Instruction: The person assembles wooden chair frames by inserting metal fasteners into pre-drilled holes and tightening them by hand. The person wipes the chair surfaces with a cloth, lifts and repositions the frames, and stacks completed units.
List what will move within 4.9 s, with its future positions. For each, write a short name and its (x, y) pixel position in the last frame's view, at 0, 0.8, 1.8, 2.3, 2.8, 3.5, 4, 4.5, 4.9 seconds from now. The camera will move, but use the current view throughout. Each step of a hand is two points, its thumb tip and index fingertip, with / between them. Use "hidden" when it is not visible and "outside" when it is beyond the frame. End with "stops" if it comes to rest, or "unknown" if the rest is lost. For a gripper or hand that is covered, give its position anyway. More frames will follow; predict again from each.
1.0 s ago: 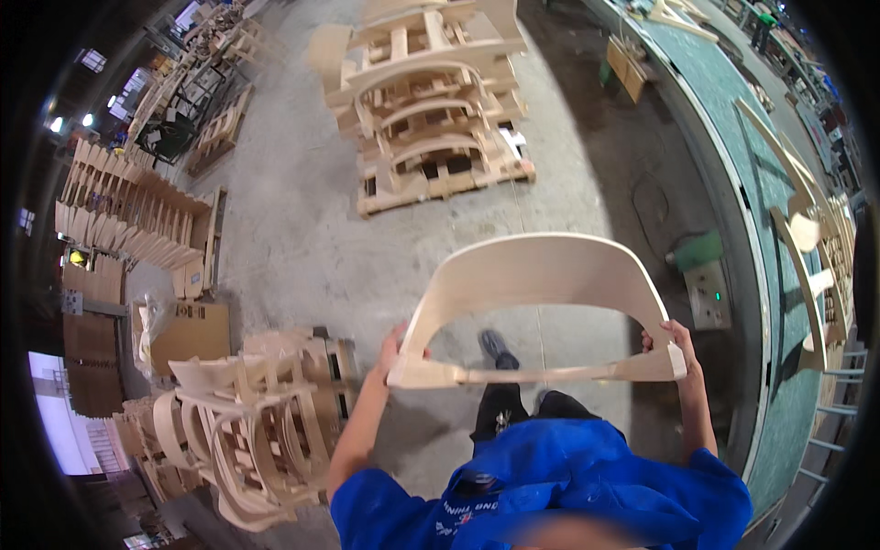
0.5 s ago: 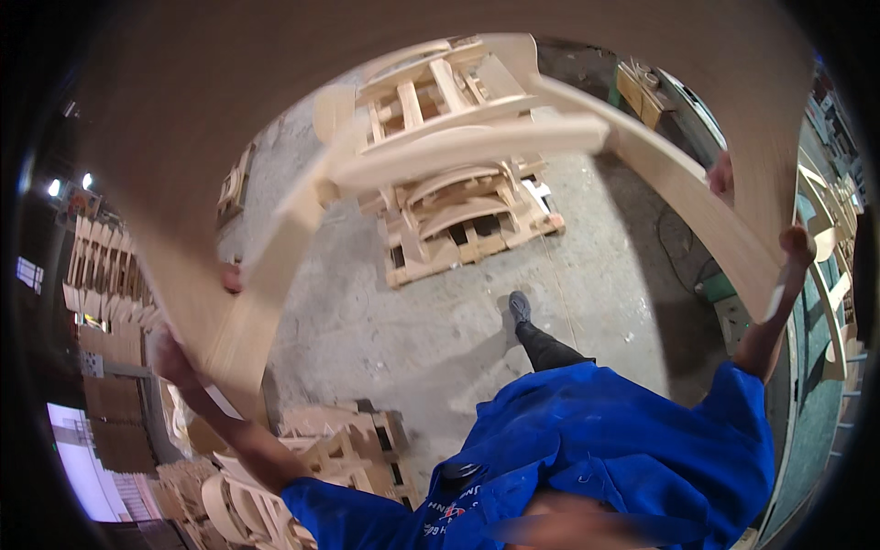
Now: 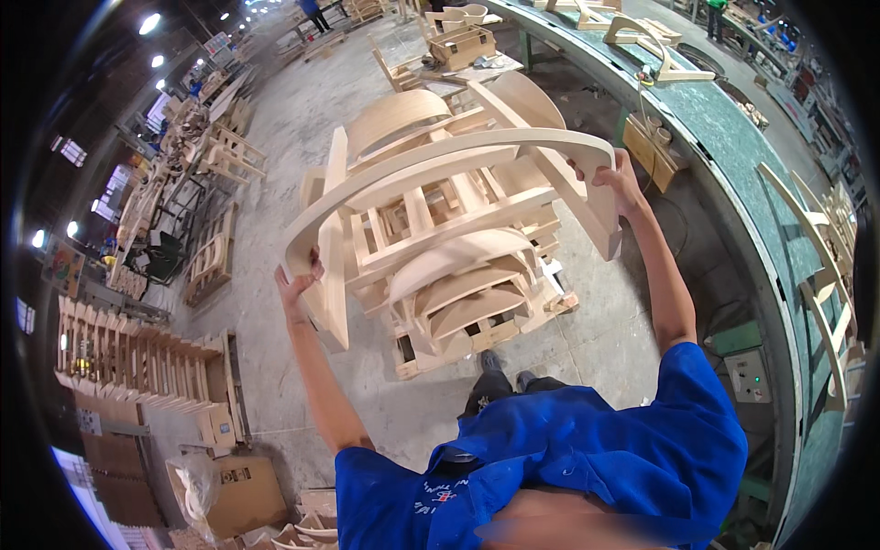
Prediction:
wooden chair frame with curved backrest: (454, 158) (441, 194) (430, 225) (430, 225) (430, 225) (430, 225) (430, 225) (459, 213) (471, 204)
wooden chair frame with curved backrest: (311, 199) (311, 199) (334, 190) (342, 178) (335, 191) (332, 204) stops
left hand: (309, 273)/(310, 236) (372, 245)/(361, 228) (334, 200)/(333, 200) (328, 197)/(329, 205) (322, 205)/(324, 212) (318, 200)/(300, 193) (318, 185)/(307, 181) (439, 186)/(414, 204) (456, 175)/(430, 197)
right hand: (603, 182)/(581, 162) (522, 171)/(519, 160) (335, 219)/(354, 202) (352, 204)/(370, 206) (335, 210)/(354, 208) (497, 193)/(505, 197) (548, 138)/(561, 148) (539, 101)/(552, 117) (553, 95)/(566, 111)

